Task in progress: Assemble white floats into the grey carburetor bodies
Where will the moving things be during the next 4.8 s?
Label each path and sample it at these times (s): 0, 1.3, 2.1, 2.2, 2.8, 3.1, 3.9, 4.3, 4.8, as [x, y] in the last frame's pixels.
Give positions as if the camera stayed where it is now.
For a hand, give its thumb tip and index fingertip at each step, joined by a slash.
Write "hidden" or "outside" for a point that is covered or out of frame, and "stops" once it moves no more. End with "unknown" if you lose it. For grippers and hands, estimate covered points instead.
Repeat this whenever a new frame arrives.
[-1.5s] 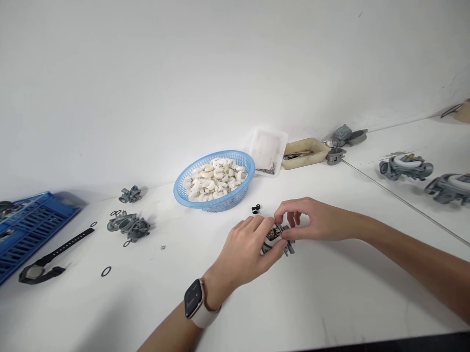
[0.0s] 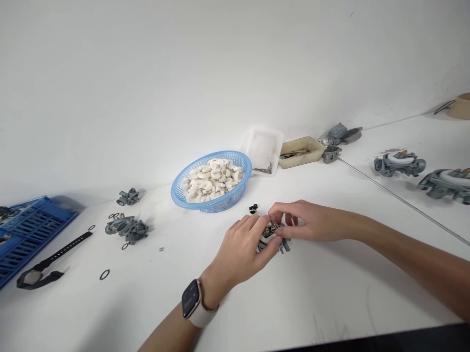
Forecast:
left hand: [277, 237]/[275, 228] [273, 229]/[273, 222] stops

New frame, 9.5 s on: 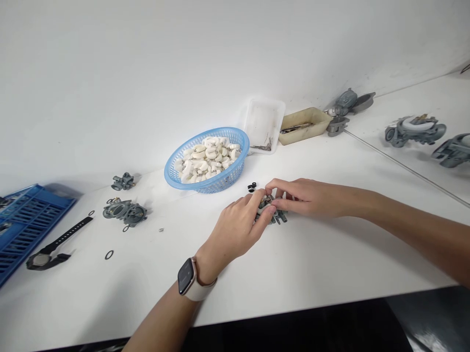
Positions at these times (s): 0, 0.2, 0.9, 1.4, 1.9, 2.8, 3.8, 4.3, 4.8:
grey carburetor body with white float: [269, 210] [268, 210] [268, 210] [268, 210] [269, 210] [267, 210] [271, 214] [270, 215] [306, 182]
left hand: [273, 207]/[271, 199] [273, 206]/[271, 199] [273, 206]/[271, 199] [273, 206]/[271, 199] [273, 206]/[272, 199] [272, 207]/[271, 198] [278, 216]/[273, 203] [271, 211]/[262, 197] [259, 206]/[257, 196]
right hand: [273, 203]/[265, 201] [273, 203]/[265, 201] [273, 203]/[266, 200] [272, 202]/[265, 200] [273, 203]/[267, 200] [271, 204]/[267, 202] [283, 213]/[275, 207] [280, 229]/[259, 201] [303, 198]/[289, 172]

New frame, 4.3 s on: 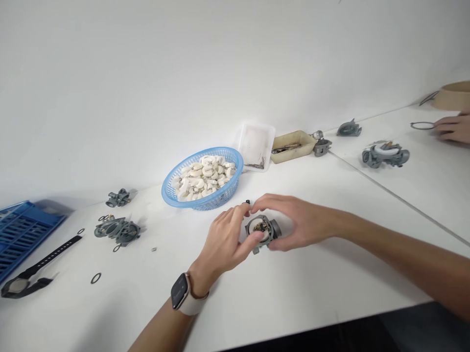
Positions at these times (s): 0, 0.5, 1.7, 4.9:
grey carburetor body with white float: [262, 233] [292, 201] hidden hidden
left hand: [262, 229]/[254, 215] [252, 225]/[250, 214] [244, 229]/[243, 222] unknown
right hand: [271, 247]/[252, 219] [291, 217]/[279, 192] unknown

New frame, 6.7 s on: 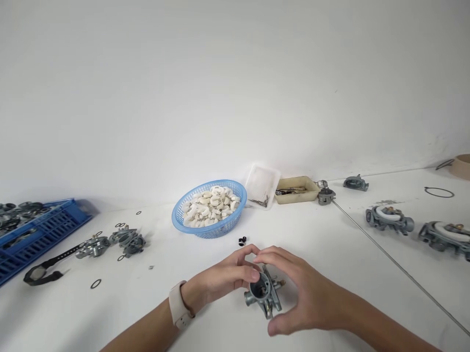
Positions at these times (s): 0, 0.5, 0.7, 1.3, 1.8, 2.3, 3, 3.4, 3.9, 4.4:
grey carburetor body: [264, 290] [272, 289] [275, 286] [275, 289] [272, 296] [272, 300] [271, 293] stops
white plastic float: hidden hidden hidden hidden hidden [213, 199] [264, 274] [262, 286] [268, 286] [271, 287]
left hand: [261, 278]/[263, 262] [251, 267]/[255, 252] [261, 297]/[259, 268] [273, 336]/[253, 293] [280, 335]/[265, 280] [282, 346]/[271, 277] [274, 331]/[272, 274] [273, 323]/[268, 281] [271, 305]/[269, 282] [273, 307]/[269, 281]
right hand: [272, 333]/[252, 270] [280, 300]/[257, 275] [280, 297]/[260, 270] [278, 249]/[274, 231] [218, 205]/[214, 204] [211, 208]/[212, 201] [270, 288]/[258, 271] [273, 305]/[255, 284] [268, 212]/[269, 208] [265, 212]/[265, 205]

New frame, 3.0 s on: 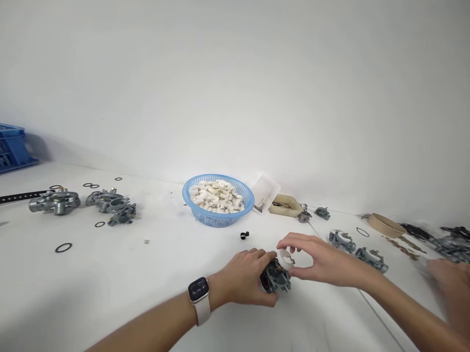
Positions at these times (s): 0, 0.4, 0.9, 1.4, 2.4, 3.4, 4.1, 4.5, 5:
white plastic float: [285, 258] [276, 269] stops
thin metal hinge pin: hidden hidden hidden hidden hidden [267, 214] [280, 248] [282, 256] [281, 257]
left hand: [277, 305]/[277, 263] [277, 299]/[273, 268] [279, 284]/[275, 268] [279, 286]/[274, 268] [279, 287]/[271, 270] [275, 281]/[276, 266] [278, 278]/[281, 264] stops
right hand: [291, 268]/[279, 256] [285, 283]/[271, 266] [273, 216]/[272, 213] [260, 216]/[260, 210] [259, 217]/[260, 212] [264, 216]/[264, 218] [283, 249]/[276, 248] [285, 260]/[280, 256] [284, 260]/[280, 258]

